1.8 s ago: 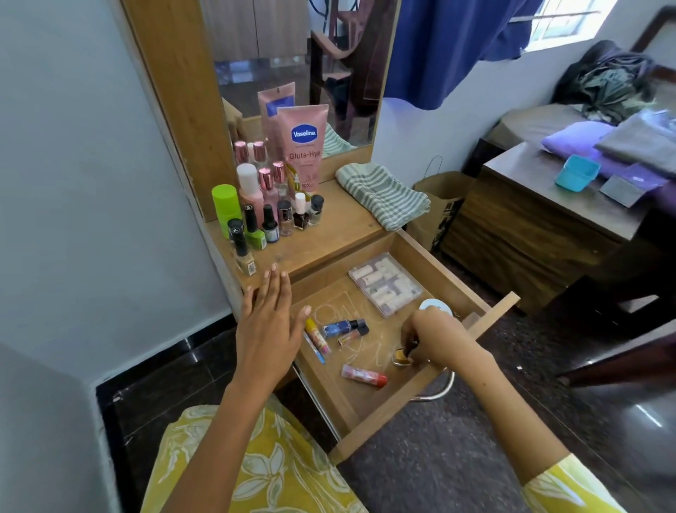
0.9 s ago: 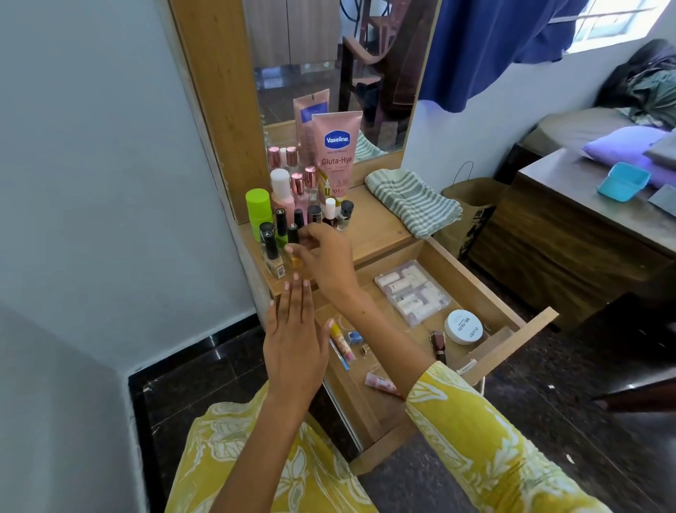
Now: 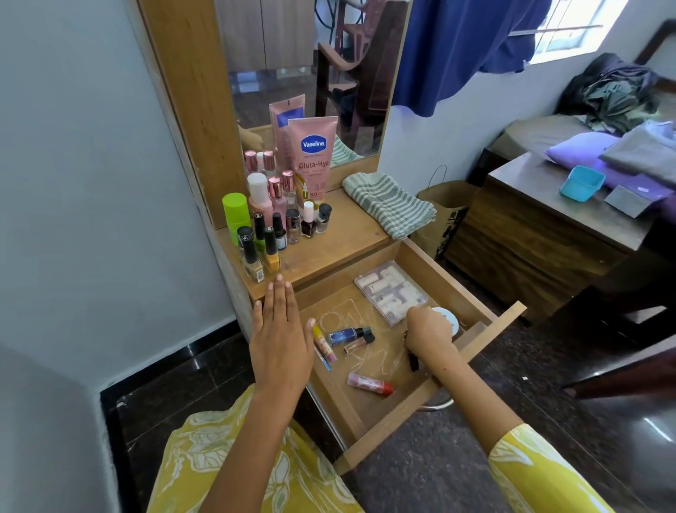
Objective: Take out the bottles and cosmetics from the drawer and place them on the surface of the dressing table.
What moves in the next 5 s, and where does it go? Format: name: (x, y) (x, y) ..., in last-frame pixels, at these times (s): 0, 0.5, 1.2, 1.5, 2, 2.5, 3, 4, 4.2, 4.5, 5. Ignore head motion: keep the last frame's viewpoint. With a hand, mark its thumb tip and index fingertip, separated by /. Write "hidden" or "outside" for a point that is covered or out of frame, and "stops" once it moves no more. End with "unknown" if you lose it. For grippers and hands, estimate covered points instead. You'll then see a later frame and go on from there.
dark maroon nail polish bottle: (411, 354) (348, 313) (285, 246) stops
pink and red lip balm: (371, 384) (371, 384) (371, 384) (371, 384) (366, 385) (313, 252) (291, 233) stops
blue bottle with black cap: (345, 335) (345, 335) (345, 335) (345, 335) (345, 335) (345, 335) (345, 335) (334, 302) (335, 253) (307, 232) (316, 230)
left hand: (311, 314)/(285, 281) (310, 315)/(284, 282) (308, 320)/(282, 287) (301, 314)/(283, 277) (291, 319)/(276, 283) (289, 328)/(277, 289) (290, 324)/(277, 285) (291, 318)/(273, 278) (291, 318)/(272, 278) (291, 320)/(275, 280) (292, 332)/(276, 291)
right hand: (420, 331)/(414, 325) (338, 301)/(347, 290) (290, 249)/(292, 238) (316, 273)/(315, 267) (361, 369)/(360, 363) (312, 253)/(319, 243) (313, 259)/(317, 245) (333, 306)/(335, 299) (332, 261)/(338, 248) (320, 247)/(322, 231) (321, 238)/(318, 230)

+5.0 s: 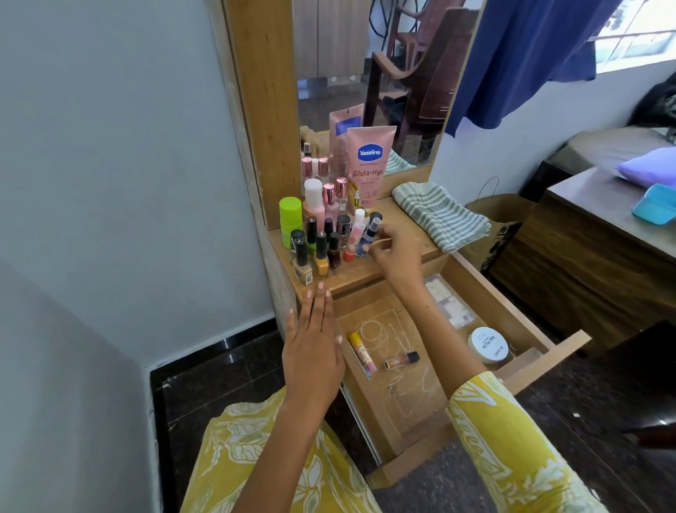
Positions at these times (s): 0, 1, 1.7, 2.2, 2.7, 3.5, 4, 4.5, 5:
small peach bottle with black cap: (402, 361) (397, 362) (375, 244) (371, 238) stops
lip balm with yellow cap: (362, 353) (362, 353) (362, 353) (362, 353) (360, 348) (346, 260) (351, 266) (348, 255) (347, 257)
left hand: (335, 337)/(323, 295) (335, 329)/(323, 287) (336, 330)/(326, 291) (331, 330)/(318, 291) (330, 325)/(313, 286) stops
right hand: (370, 246)/(367, 238) (410, 362)/(399, 345) (368, 257)/(374, 251) (377, 269)/(386, 259) (366, 357)/(366, 338) (347, 274)/(349, 259) (347, 271)/(348, 265) (347, 264)/(354, 269) (374, 254)/(390, 253)

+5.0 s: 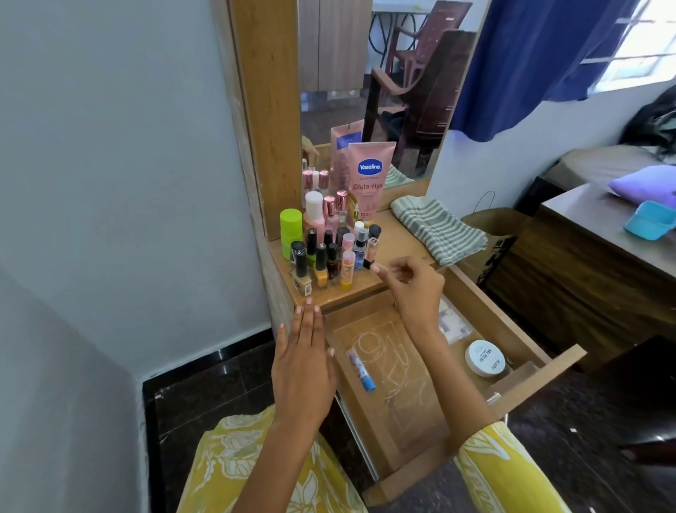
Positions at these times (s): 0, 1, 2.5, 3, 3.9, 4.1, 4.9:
lip balm with blue cap: (361, 370) (361, 370) (388, 280) (361, 262) stops
clear plastic box of false nails: (451, 322) (451, 322) (451, 322) (451, 322) (432, 311) (431, 312) (418, 245)
left hand: (330, 336)/(313, 296) (330, 336)/(311, 296) (330, 335)/(310, 295) (330, 350)/(314, 310) (353, 324)/(337, 286) stops
right hand: (373, 267)/(388, 265) (376, 261)/(379, 253) (383, 284)/(387, 276) (360, 272)/(360, 261) (413, 341)/(443, 305) (410, 333)/(442, 307) (396, 256)/(429, 242)

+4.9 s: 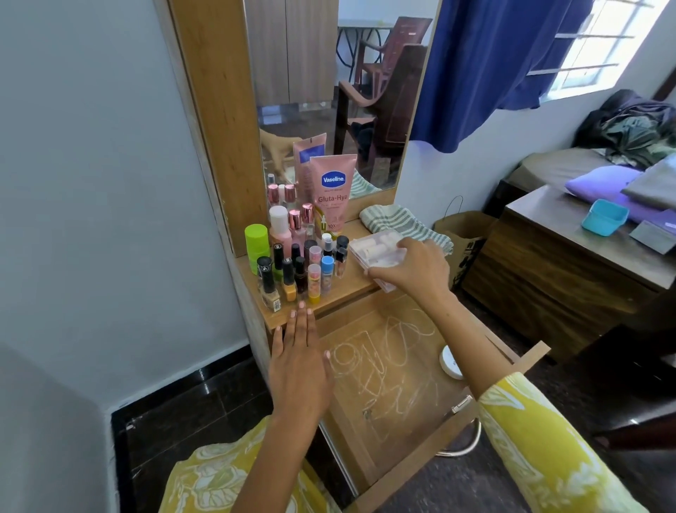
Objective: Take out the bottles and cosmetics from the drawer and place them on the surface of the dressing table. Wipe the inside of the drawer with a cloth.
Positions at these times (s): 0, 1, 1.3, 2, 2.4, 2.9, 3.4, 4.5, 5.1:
round white cream jar: (451, 363) (446, 361) (417, 338) (367, 241) stops
green and white striped cloth: (407, 225) (407, 225) (407, 225) (407, 225) (407, 225) (411, 229) (419, 240) (378, 355) (388, 334)
left hand: (326, 338)/(303, 298) (325, 339)/(305, 301) (323, 340)/(304, 301) (324, 339)/(303, 301) (324, 338)/(304, 300) (396, 289)/(389, 251) (387, 285)/(384, 248) (304, 351)/(289, 311) (304, 343)/(290, 303)
right hand: (365, 265)/(397, 250) (451, 370)/(445, 348) (406, 351)/(412, 322) (364, 255)/(372, 246) (378, 265)/(388, 261) (416, 271)/(414, 257) (426, 271)/(414, 258) (390, 355)/(371, 350) (376, 354)/(370, 322)

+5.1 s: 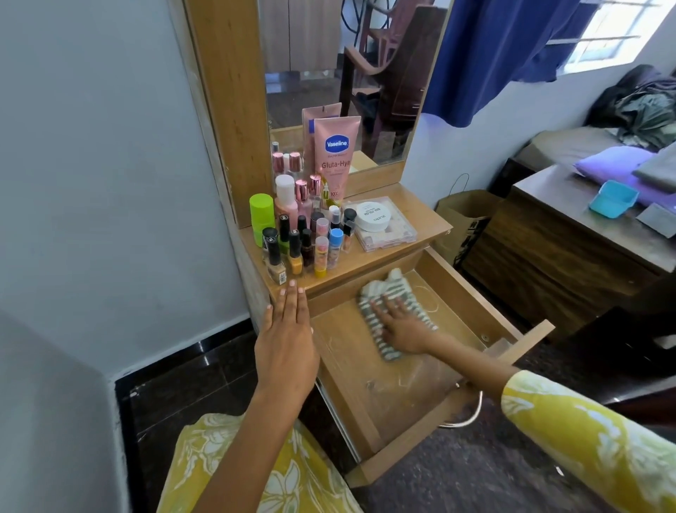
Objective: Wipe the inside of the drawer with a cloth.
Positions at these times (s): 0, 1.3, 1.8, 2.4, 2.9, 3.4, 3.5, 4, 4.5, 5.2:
green and white striped cloth: (395, 309) (411, 299) (376, 325) (422, 304) (397, 310) (423, 296) (424, 298) (424, 329) (429, 319) (413, 307)
left hand: (311, 315)/(297, 276) (340, 359)/(319, 317) (346, 366)/(319, 310) stops
right hand: (379, 329)/(374, 298) (396, 318)/(394, 290) (354, 345)/(349, 311) (393, 316)/(402, 290) (362, 327)/(372, 295) (383, 304)/(405, 278) (382, 300)/(410, 278) (393, 325)/(410, 295) (388, 320)/(422, 288) (371, 307)/(394, 281)

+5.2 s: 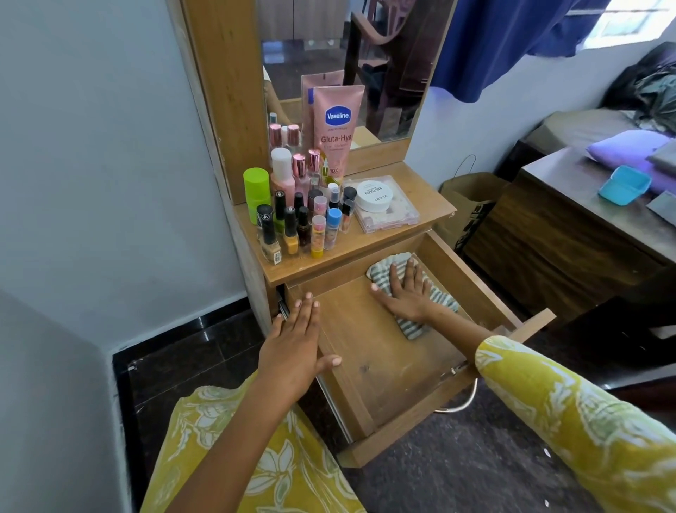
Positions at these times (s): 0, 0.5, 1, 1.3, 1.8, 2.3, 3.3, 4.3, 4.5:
green and white striped cloth: (411, 291) (359, 326) (361, 352) (429, 319) (365, 355) (416, 321) (349, 330) (416, 281) (418, 281)
left hand: (339, 350)/(316, 295) (339, 351)/(316, 295) (339, 352)/(316, 296) (339, 352)/(314, 295) (339, 350)/(315, 294) (338, 351)/(315, 295) (339, 351)/(315, 295) (352, 362)/(327, 300) (352, 361)/(327, 299)
right hand: (368, 290)/(392, 264) (346, 313)/(344, 273) (367, 383)/(341, 336) (422, 344)/(413, 296) (368, 377)/(339, 325) (432, 361)/(397, 294) (351, 374)/(319, 307) (364, 295)/(392, 276) (371, 281)/(398, 262)

